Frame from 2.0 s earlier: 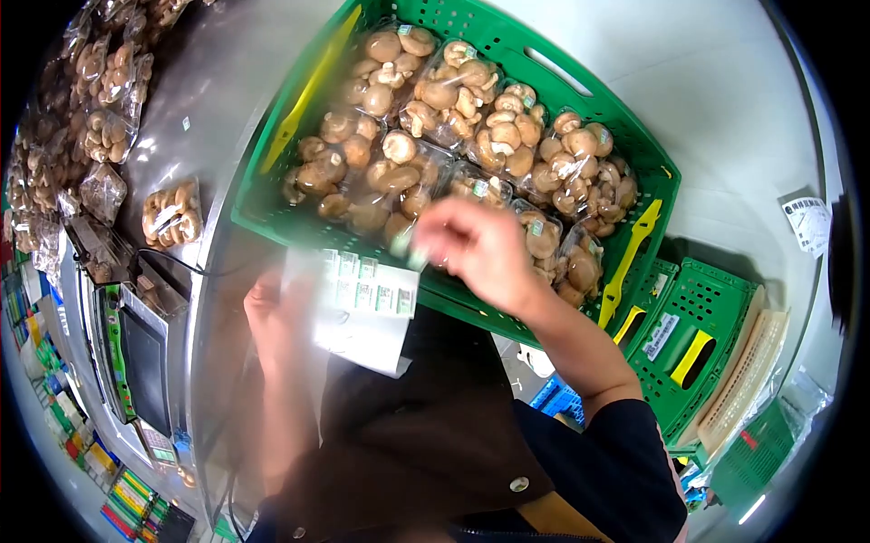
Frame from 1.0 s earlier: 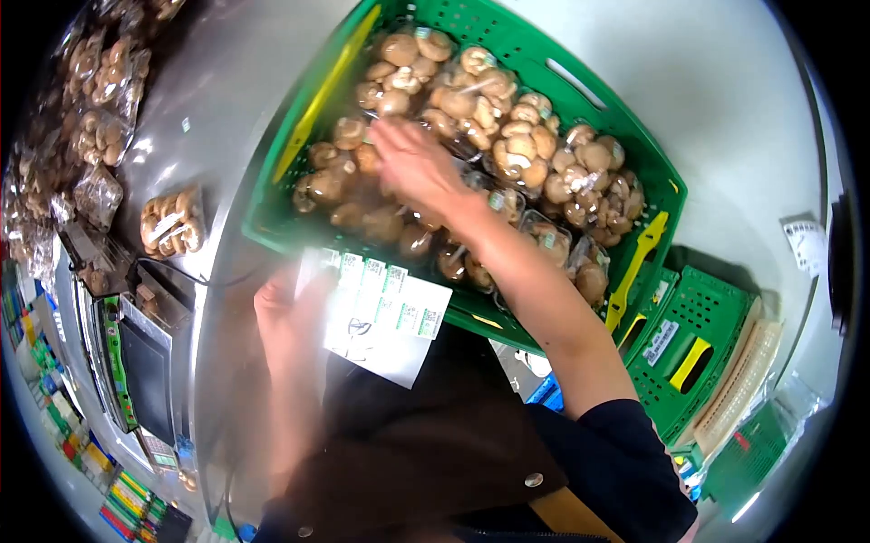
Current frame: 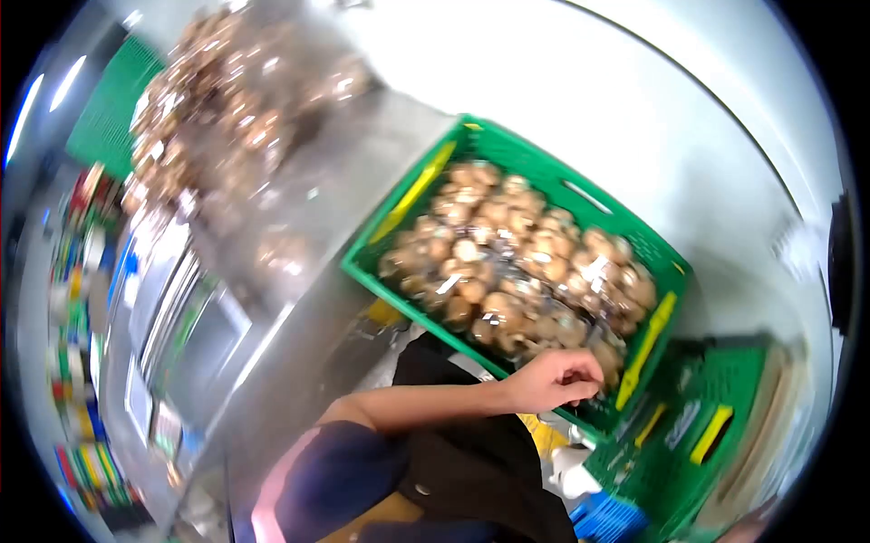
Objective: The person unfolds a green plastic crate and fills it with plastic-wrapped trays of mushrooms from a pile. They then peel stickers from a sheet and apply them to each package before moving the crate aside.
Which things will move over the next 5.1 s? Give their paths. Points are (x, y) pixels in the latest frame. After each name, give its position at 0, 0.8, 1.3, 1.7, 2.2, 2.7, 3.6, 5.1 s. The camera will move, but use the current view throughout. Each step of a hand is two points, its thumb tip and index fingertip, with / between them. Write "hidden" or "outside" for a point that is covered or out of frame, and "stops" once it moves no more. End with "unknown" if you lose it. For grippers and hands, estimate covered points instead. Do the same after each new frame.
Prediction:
wrapped mushroom tray: (283, 255) (285, 257) (287, 163) (244, 110) (238, 137) (246, 134) (251, 164) (481, 157)
wrapped mushroom tray: hidden (238, 167) (249, 171) (233, 141) (228, 167) (239, 162) (242, 194) (458, 204)
wrapped mushroom tray: hidden (264, 123) (264, 123) (264, 123) (264, 123) (269, 123) (272, 150) (613, 265)
left hand: (590, 392)/(599, 384) (235, 184)/(220, 192) (251, 181)/(239, 184) (219, 149)/(233, 138) (214, 159)/(231, 151) (222, 163)/(240, 153) (230, 196)/(248, 189) (474, 151)/(474, 149)

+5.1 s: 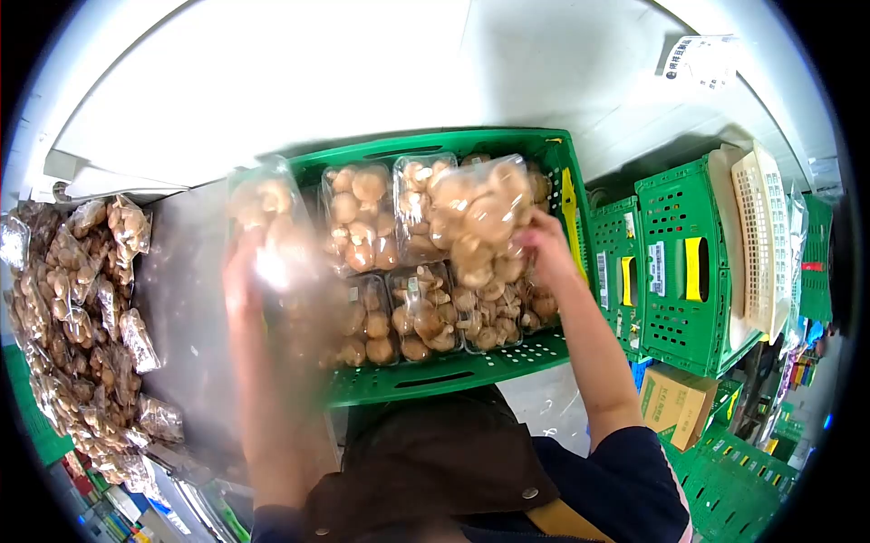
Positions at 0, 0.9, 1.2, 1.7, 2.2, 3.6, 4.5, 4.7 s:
wrapped mushroom tray: (272, 217) (345, 210) (350, 212) (350, 220) stops
wrapped mushroom tray: (292, 278) (281, 235) stops
wrapped mushroom tray: (483, 217) (464, 195) (474, 188) (438, 195) hidden (481, 199) stops
wrapped mushroom tray: hidden hidden hidden hidden (23, 324) (65, 306) (307, 313) (315, 322)
wrapped mushroom tray: hidden hidden hidden hidden (67, 282) (77, 291) (376, 366) (384, 373)
wrapped mushroom tray: hidden hidden hidden hidden hidden (88, 261) (530, 196) (532, 195)
left hand: (256, 234)/(258, 219) (392, 259)/(385, 202) (397, 257)/(385, 206) (140, 298)/(120, 282) (23, 341)/(30, 315) (46, 320)/(50, 304) (315, 367)/(321, 331) (308, 375)/(324, 335)
right hand: (516, 234)/(506, 210) (491, 194)/(509, 165) (453, 214)/(450, 172) (362, 205)/(358, 161) (71, 251)/(87, 237) (90, 308)/(99, 277) (548, 213)/(561, 176) (526, 222)/(539, 189)

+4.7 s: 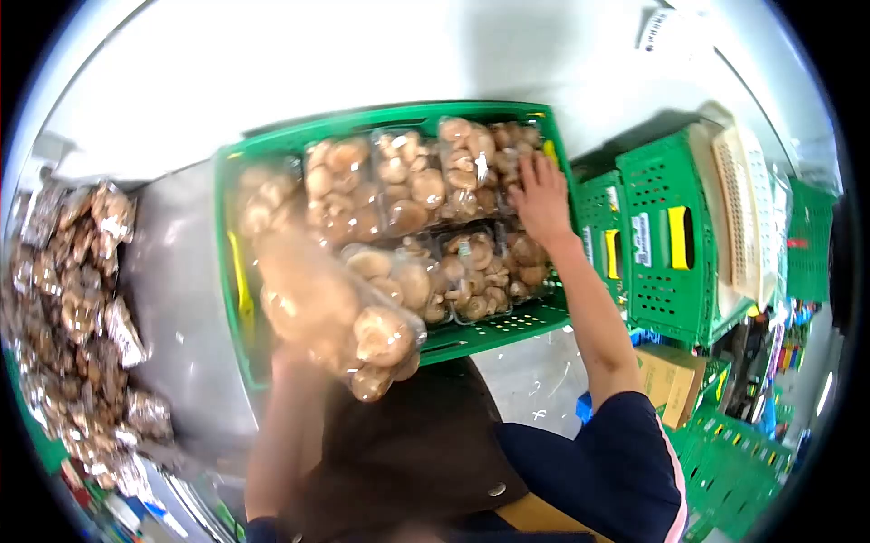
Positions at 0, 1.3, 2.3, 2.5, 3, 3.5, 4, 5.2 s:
wrapped mushroom tray: (302, 292) (261, 307) hidden hidden hidden hidden (281, 320) (281, 320)
wrapped mushroom tray: (374, 342) (320, 316) hidden hidden hidden hidden (335, 299) (335, 299)
wrapped mushroom tray: (125, 333) (125, 333) (124, 337) (137, 355) (128, 381) (127, 395) (408, 305) (396, 292)
wrapped mushroom tray: hidden (70, 319) (84, 313) (88, 321) (104, 333) (129, 345) (456, 291) (468, 284)
wrapped mushroom tray: hidden hidden hidden hidden (122, 308) (106, 301) (511, 271) (535, 269)
left hand: (296, 346)/(311, 306) (297, 337)/(259, 303) (125, 358)/(118, 349) (130, 378)/(131, 364) (127, 402)/(123, 385) (134, 387)/(135, 369) (369, 293)/(389, 289) (378, 288)/(361, 287)
right hand: (511, 190)/(523, 158) (345, 318)/(336, 259) (88, 273)/(98, 268) (83, 277)/(94, 280) (109, 314)/(110, 290) (124, 329)/(112, 288) (511, 298)/(526, 257) (497, 302)/(492, 250)

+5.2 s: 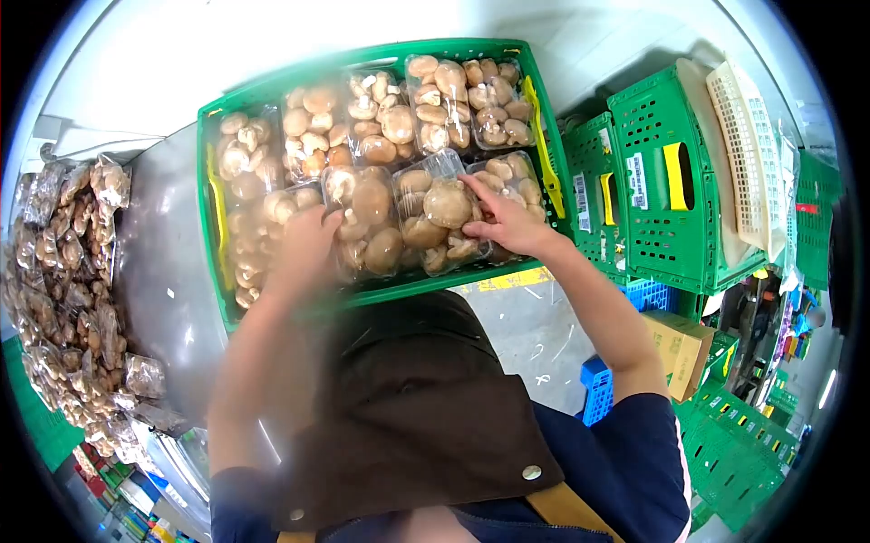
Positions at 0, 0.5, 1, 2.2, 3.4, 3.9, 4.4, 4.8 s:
white sticker sheet: hidden hidden hidden hidden (766, 174) (769, 245) (532, 338) (456, 339)
wrapped mushroom tray: (296, 224) (296, 224) (296, 240) (305, 240) stops
left hand: (343, 218)/(329, 219) (330, 232)/(321, 206) (342, 248)/(327, 201) (440, 257)/(452, 197) (549, 225)/(568, 202) (685, 304)/(711, 220) (507, 315)/(496, 271) (416, 316)/(412, 324)
right hand: (469, 232)/(463, 178) (493, 206)/(492, 167) (346, 219)/(333, 165) (495, 205)/(502, 173) (780, 240)/(781, 225) (775, 261)/(777, 241) (553, 309)/(550, 272) (491, 323)/(496, 309)

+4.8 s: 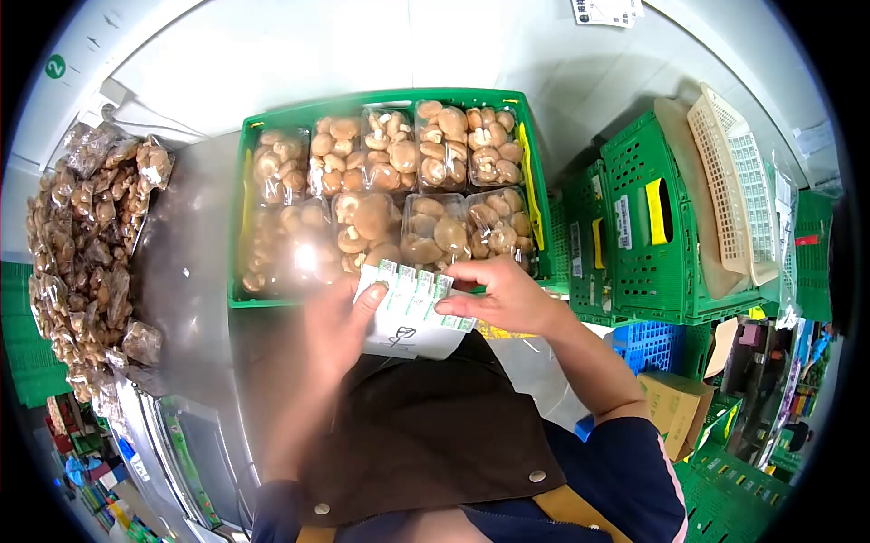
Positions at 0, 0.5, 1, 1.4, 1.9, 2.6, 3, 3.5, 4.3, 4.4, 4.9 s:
white sticker sheet: (411, 315) (464, 302) (426, 293) (408, 291) (401, 290) (326, 282) (282, 254) (349, 291) (438, 322) (432, 330) (415, 335)
left hand: (381, 290)/(378, 300) (430, 270)/(424, 285) (383, 259)/(384, 258) (366, 260)/(363, 254) (360, 258)/(360, 266) (283, 265)/(291, 268) (246, 261)/(257, 271) (284, 281)/(294, 299) (389, 281)/(387, 305) (387, 283)/(384, 307) (371, 290)/(368, 314)
right hand: (439, 301)/(449, 295) (445, 246)/(452, 239) (485, 101)/(488, 102) (473, 110)/(476, 103) (441, 102)/(439, 93) (329, 121)/(314, 114) (296, 240)/(287, 203) (367, 268)/(380, 265) (429, 285)/(437, 270) (457, 217)/(465, 212) (493, 191)/(501, 176)

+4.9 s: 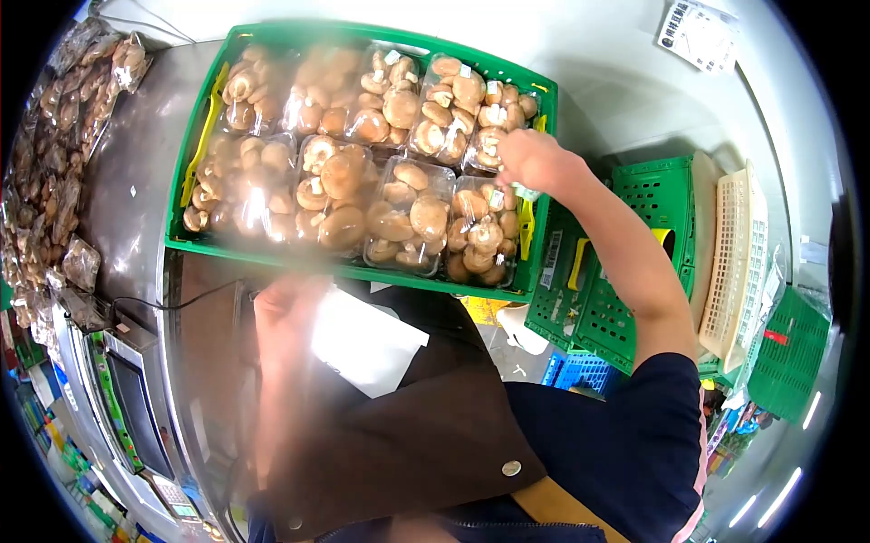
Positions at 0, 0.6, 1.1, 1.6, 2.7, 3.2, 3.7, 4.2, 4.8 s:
white sticker sheet: (364, 342) (320, 322) (254, 301) (223, 271) (215, 265) (211, 244) (230, 257) (265, 273) (271, 284)
left hand: (321, 274)/(313, 304) (274, 277)/(278, 278) (217, 263)/(225, 275) (190, 240)/(199, 242) (186, 232)/(188, 258) (179, 217)/(190, 242) (182, 221)/(199, 250) (205, 220)/(220, 257) (214, 230)/(230, 266)
right hand: (494, 182)/(508, 167) (340, 148)/(324, 133) (265, 145)/(245, 128) (198, 158)/(192, 145) (193, 244)/(191, 226) (189, 212)/(185, 198) (260, 56)/(270, 35) (236, 89)/(247, 46) (252, 87)/(264, 80)

